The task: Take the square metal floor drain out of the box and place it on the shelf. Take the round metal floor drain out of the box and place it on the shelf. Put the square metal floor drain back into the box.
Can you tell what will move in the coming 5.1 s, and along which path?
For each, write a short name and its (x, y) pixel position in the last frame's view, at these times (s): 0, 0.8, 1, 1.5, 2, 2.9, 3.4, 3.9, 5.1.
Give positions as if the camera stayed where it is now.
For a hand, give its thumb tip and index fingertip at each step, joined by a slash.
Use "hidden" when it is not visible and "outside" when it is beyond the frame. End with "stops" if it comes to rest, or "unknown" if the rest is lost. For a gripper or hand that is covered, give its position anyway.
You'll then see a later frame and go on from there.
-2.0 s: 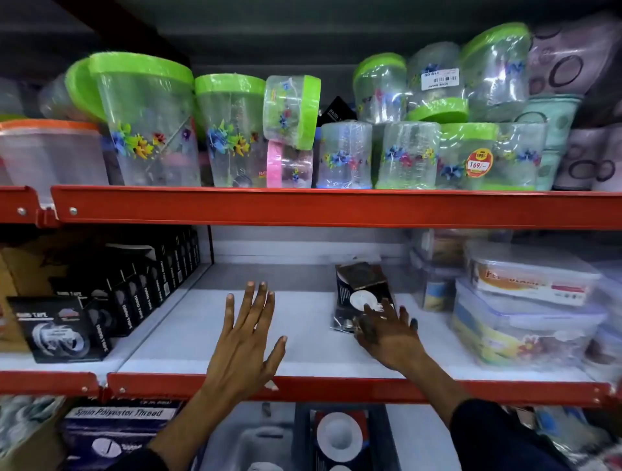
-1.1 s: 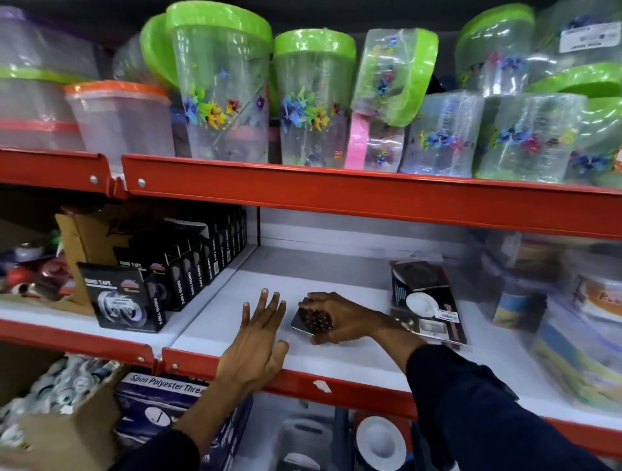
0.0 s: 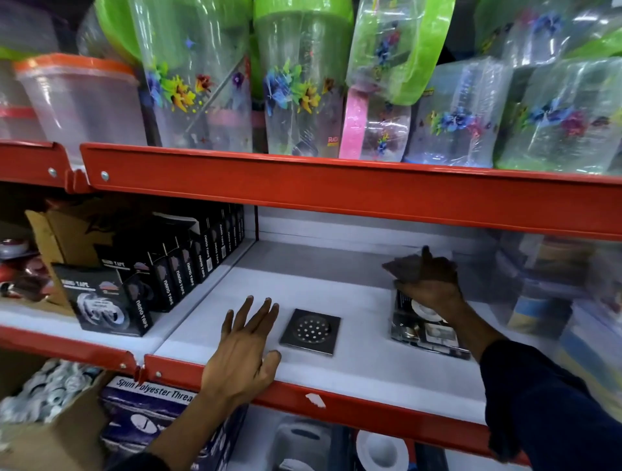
square metal floor drain with round strainer: (408, 268) (308, 330) (309, 329) (309, 329) (309, 329) (310, 331) (308, 323) (319, 437) outside
sink strainer pack with clear header: (429, 316) (429, 316) (429, 316) (435, 304) (448, 325) (450, 333) stops
left hand: (273, 350)/(274, 302) (271, 350)/(271, 302) (277, 352)/(276, 300) (407, 330)/(390, 305) (423, 368)/(413, 346) (273, 342)/(263, 294) (263, 342)/(260, 296) (269, 342)/(263, 300) (261, 348)/(262, 305)
right hand: (391, 282)/(422, 252) (307, 349)/(320, 285) (336, 334)/(352, 279) (451, 334)/(482, 319) (469, 373)/(477, 374) (316, 357)/(325, 304) (311, 355)/(319, 294) outside/(331, 400) (288, 439)/(281, 402)

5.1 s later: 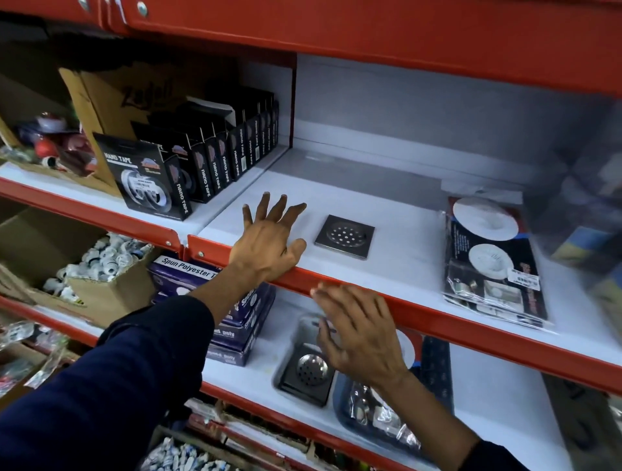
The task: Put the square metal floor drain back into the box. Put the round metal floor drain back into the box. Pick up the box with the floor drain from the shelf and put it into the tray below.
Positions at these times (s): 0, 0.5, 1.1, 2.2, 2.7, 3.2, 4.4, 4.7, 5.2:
square metal floor drain: (345, 236) (343, 235) (347, 276) (304, 368) (315, 373) stops
sink strainer pack with clear header: (490, 255) (490, 255) (490, 255) (490, 255) (490, 255) (490, 255) (462, 349) (420, 421) (403, 391)
left hand: (299, 240)/(301, 203) (299, 240)/(301, 200) (301, 240)/(301, 202) (297, 239)/(301, 204) (303, 240)/(304, 207) (394, 252)/(390, 213) (419, 388)/(405, 355) (369, 455)/(370, 433) (369, 399)/(364, 378)
right hand: (321, 318)/(318, 287) (335, 251)/(350, 217) (332, 310)/(363, 240) (297, 387)/(313, 345) (340, 289)/(348, 250) (445, 253)/(486, 214) (534, 412)/(512, 381) outside/(449, 466) (439, 424)/(441, 409)

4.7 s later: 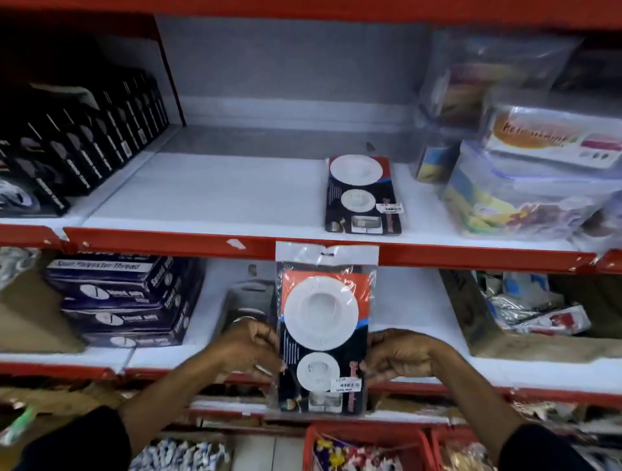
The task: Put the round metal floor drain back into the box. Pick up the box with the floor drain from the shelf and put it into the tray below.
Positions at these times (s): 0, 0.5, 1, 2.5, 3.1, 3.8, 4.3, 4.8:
square metal floor drain: (237, 327) (237, 327) (237, 327) (237, 327) (237, 327) (237, 327) (244, 330) (240, 340)
sink strainer pack with clear header: (323, 335) (319, 320) (315, 314) hidden hidden hidden hidden hidden
red and black sink strainer pack: (360, 194) (360, 194) (360, 194) (321, 282) (319, 321) (318, 313) (318, 312) (317, 319)
small gray plastic tray: (247, 313) (247, 313) (247, 313) (247, 313) (247, 313) (247, 313) (244, 317) (241, 329)
left hand: (279, 372)/(279, 355) (290, 335)/(287, 320) (297, 295)/(303, 274) (271, 302)/(277, 306) (291, 333)/(289, 316) (266, 320)/(280, 314) (232, 348)/(247, 344) (236, 361)/(243, 368)
right hand: (365, 373)/(352, 363) (349, 337)/(354, 326) (356, 273)/(348, 251) (365, 310)/(357, 301) (352, 332)/(352, 325) (345, 336)/(334, 309) (326, 359)/(303, 343) (310, 368)/(304, 373)

